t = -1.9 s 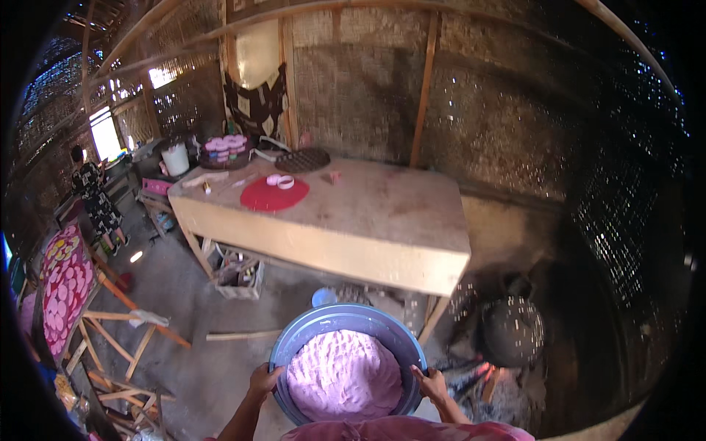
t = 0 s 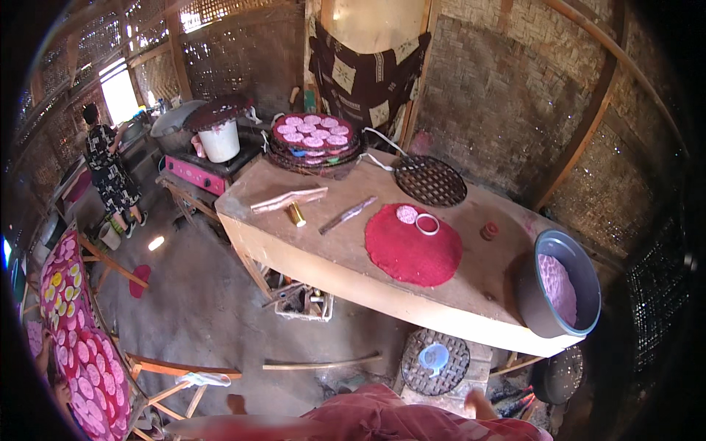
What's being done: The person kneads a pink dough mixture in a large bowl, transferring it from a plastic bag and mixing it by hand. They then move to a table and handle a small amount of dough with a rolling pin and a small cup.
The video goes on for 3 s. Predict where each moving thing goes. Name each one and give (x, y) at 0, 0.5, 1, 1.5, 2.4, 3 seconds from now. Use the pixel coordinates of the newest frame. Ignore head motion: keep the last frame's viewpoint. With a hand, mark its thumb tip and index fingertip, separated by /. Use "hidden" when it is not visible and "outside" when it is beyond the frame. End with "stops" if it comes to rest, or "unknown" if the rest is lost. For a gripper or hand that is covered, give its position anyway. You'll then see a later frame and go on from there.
brown patterned cloth: (365, 84) (365, 84) (365, 84) (365, 84) (399, 114) (377, 100)
left hand: (252, 400)/(252, 402) (310, 351)/(308, 351) (312, 283)/(308, 286) (341, 183)/(344, 184) (411, 124)/(413, 122) (378, 87)/(388, 86)
right hand: (460, 405)/(463, 397) (483, 271)/(483, 267) (443, 186)/(444, 184) (397, 126)/(400, 126) (391, 38)/(388, 55) (402, 73)/(393, 68)

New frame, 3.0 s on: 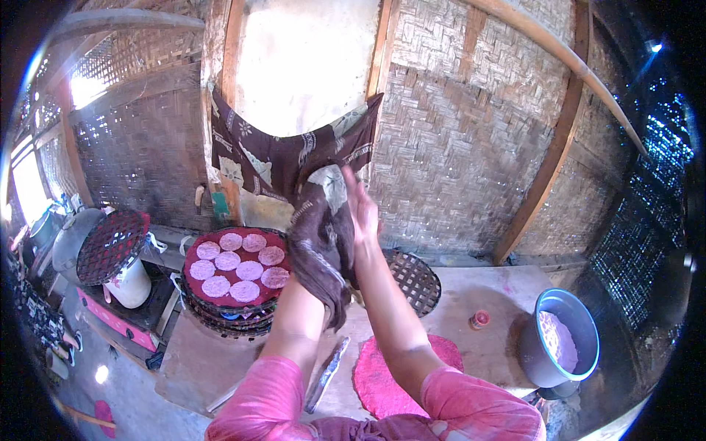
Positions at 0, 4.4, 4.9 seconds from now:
brown patterned cloth: (312, 204) (294, 174) (294, 174)
right hand: (360, 177)/(341, 167) outside (482, 414)/(475, 383)

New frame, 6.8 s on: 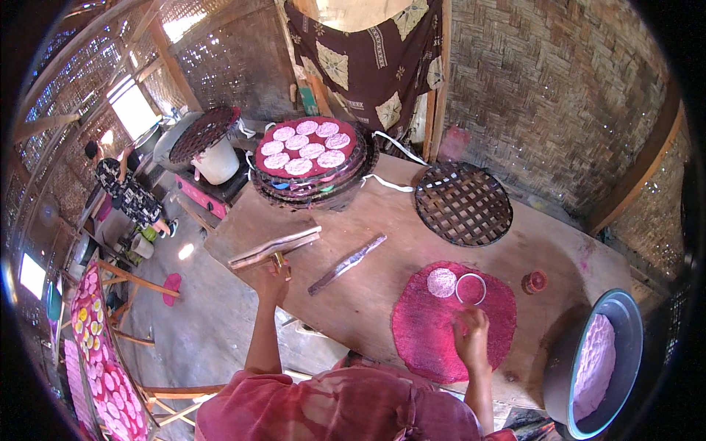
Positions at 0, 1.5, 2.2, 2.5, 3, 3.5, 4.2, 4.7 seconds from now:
wooden dough press with brass cylinder: (277, 252) (309, 273) (301, 246) (246, 210) (244, 222) (278, 217) (319, 220) (397, 276)
wooden plunger with white cylinder: (274, 243) (376, 274) (433, 276) (416, 192) (307, 242) stops
dough-coated flat spatula: (347, 263) (347, 263) (347, 263) (347, 263) (351, 259) (360, 267) (623, 345) (610, 340)
left hand: (286, 262)/(273, 261) (377, 311)/(378, 320) (341, 261)/(346, 249) (287, 217)/(292, 194) (272, 224)/(266, 216) (301, 214)/(298, 205) (316, 201)/(308, 192) (389, 235)/(374, 218)
right hand: (454, 324)/(456, 316) (385, 273)/(374, 233) (446, 177)/(448, 170) (476, 187)/(462, 195) (315, 299)/(321, 288) (372, 296)/(377, 280) (622, 367)/(626, 356) (603, 358)/(603, 358)

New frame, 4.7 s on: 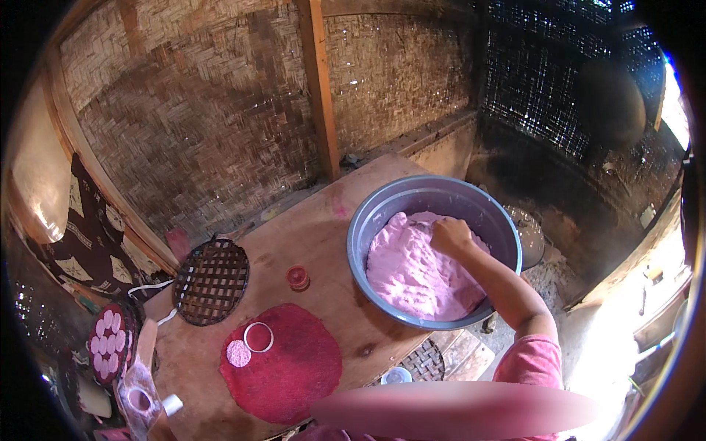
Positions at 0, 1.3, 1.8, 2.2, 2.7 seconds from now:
wooden dough press with brass cylinder: (140, 398) (373, 218) (349, 198) (369, 236) (356, 207)
dough-coated flat spatula: (425, 223) (441, 242) (450, 228) (443, 269) (434, 211)
left hand: (139, 374)/(125, 372) (383, 224)/(370, 200) (363, 213)/(347, 190) (384, 246)/(358, 219) (367, 208)/(359, 198)
right hand: (438, 238)/(440, 236) (459, 240)/(446, 217) (476, 245)/(462, 216) (432, 262)/(421, 243) (439, 263)/(432, 220)

